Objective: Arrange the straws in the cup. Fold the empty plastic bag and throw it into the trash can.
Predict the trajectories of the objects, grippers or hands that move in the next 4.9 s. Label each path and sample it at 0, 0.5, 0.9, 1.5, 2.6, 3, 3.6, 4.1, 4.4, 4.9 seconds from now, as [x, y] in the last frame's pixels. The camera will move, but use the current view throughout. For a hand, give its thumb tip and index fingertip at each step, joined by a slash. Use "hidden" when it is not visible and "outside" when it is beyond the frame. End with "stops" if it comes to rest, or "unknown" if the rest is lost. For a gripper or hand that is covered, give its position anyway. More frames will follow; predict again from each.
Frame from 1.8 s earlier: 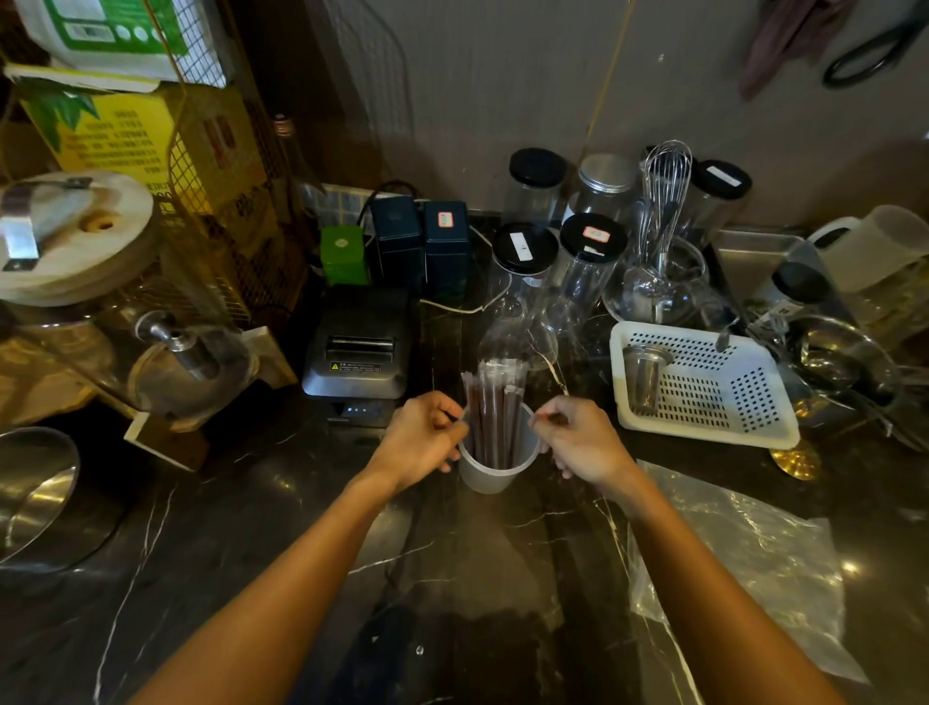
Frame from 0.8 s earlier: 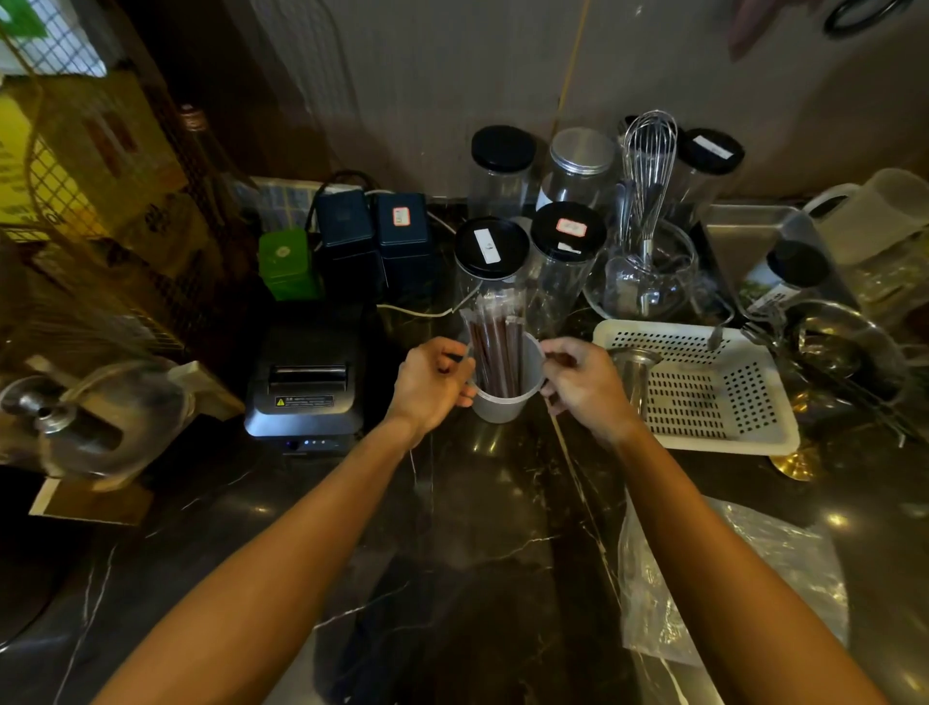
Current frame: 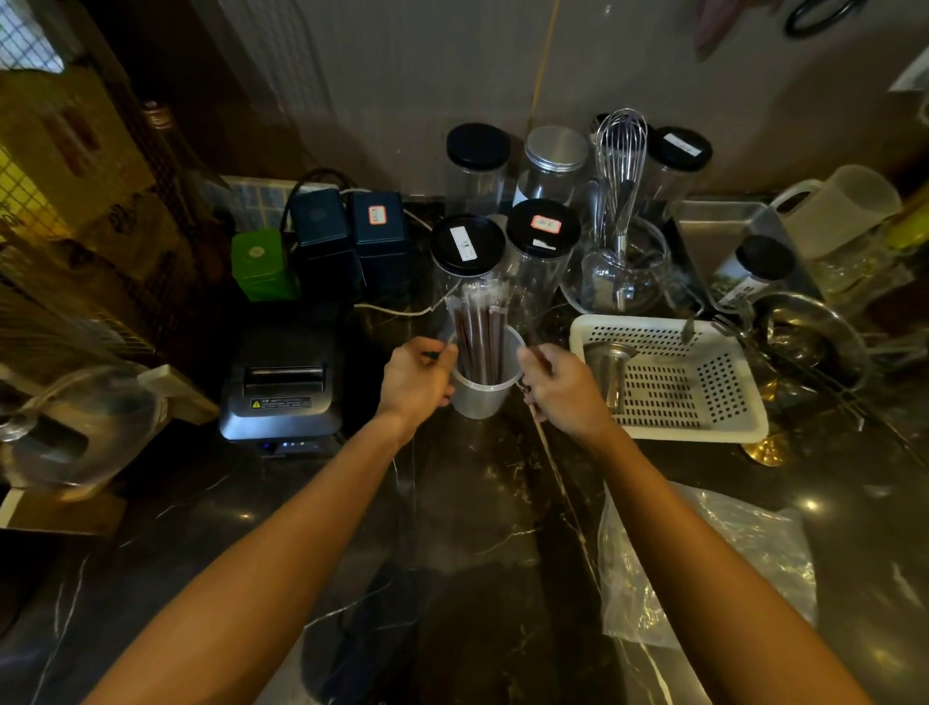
clear plastic zip bag: [711, 570] [711, 570] [711, 570] [706, 560] [542, 520] [502, 493] [538, 514] [532, 527] [534, 533] [540, 548]
left hand: [451, 346]/[445, 349] [593, 486]/[571, 476] [649, 557]/[620, 542] [623, 539]/[631, 552] [491, 484]/[495, 507] [445, 467]/[452, 488] [483, 517]/[485, 548] [459, 502]/[464, 524] [467, 511]/[455, 459] [475, 532]/[485, 483]
right hand: [522, 351]/[518, 369] [613, 490]/[614, 472] [669, 593]/[666, 558] [630, 638]/[662, 555] [616, 557]/[588, 555] [583, 552]/[579, 594] [616, 499]/[592, 508] [607, 512]/[589, 525] [620, 513]/[613, 495] [625, 548]/[621, 505]

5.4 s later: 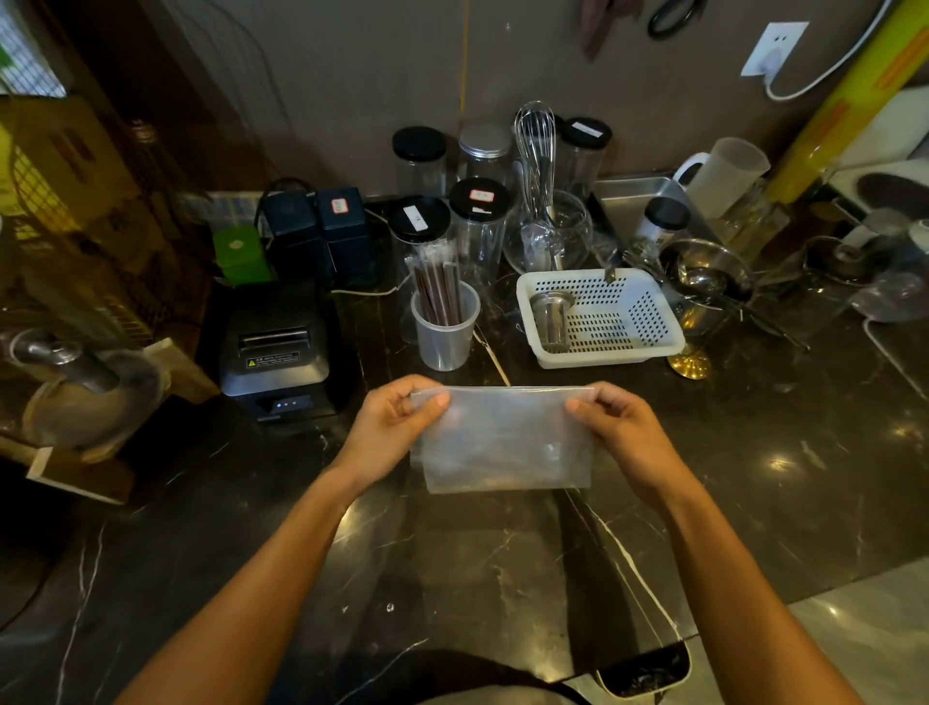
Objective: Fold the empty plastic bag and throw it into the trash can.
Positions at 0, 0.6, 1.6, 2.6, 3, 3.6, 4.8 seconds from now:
clear plastic zip bag: [505, 438] [494, 436] [496, 421] [508, 428] [501, 467] [547, 482] outside
left hand: [440, 398]/[448, 395] [452, 412]/[448, 393] [456, 418]/[462, 415] [457, 423]/[474, 400] [448, 434]/[462, 448] [508, 456]/[519, 453] [779, 701]/outside
right hand: [569, 403]/[563, 411] [545, 425]/[551, 408] [538, 413]/[531, 424] [549, 433]/[535, 420] [566, 437]/[548, 441] [585, 496]/[584, 508] outside

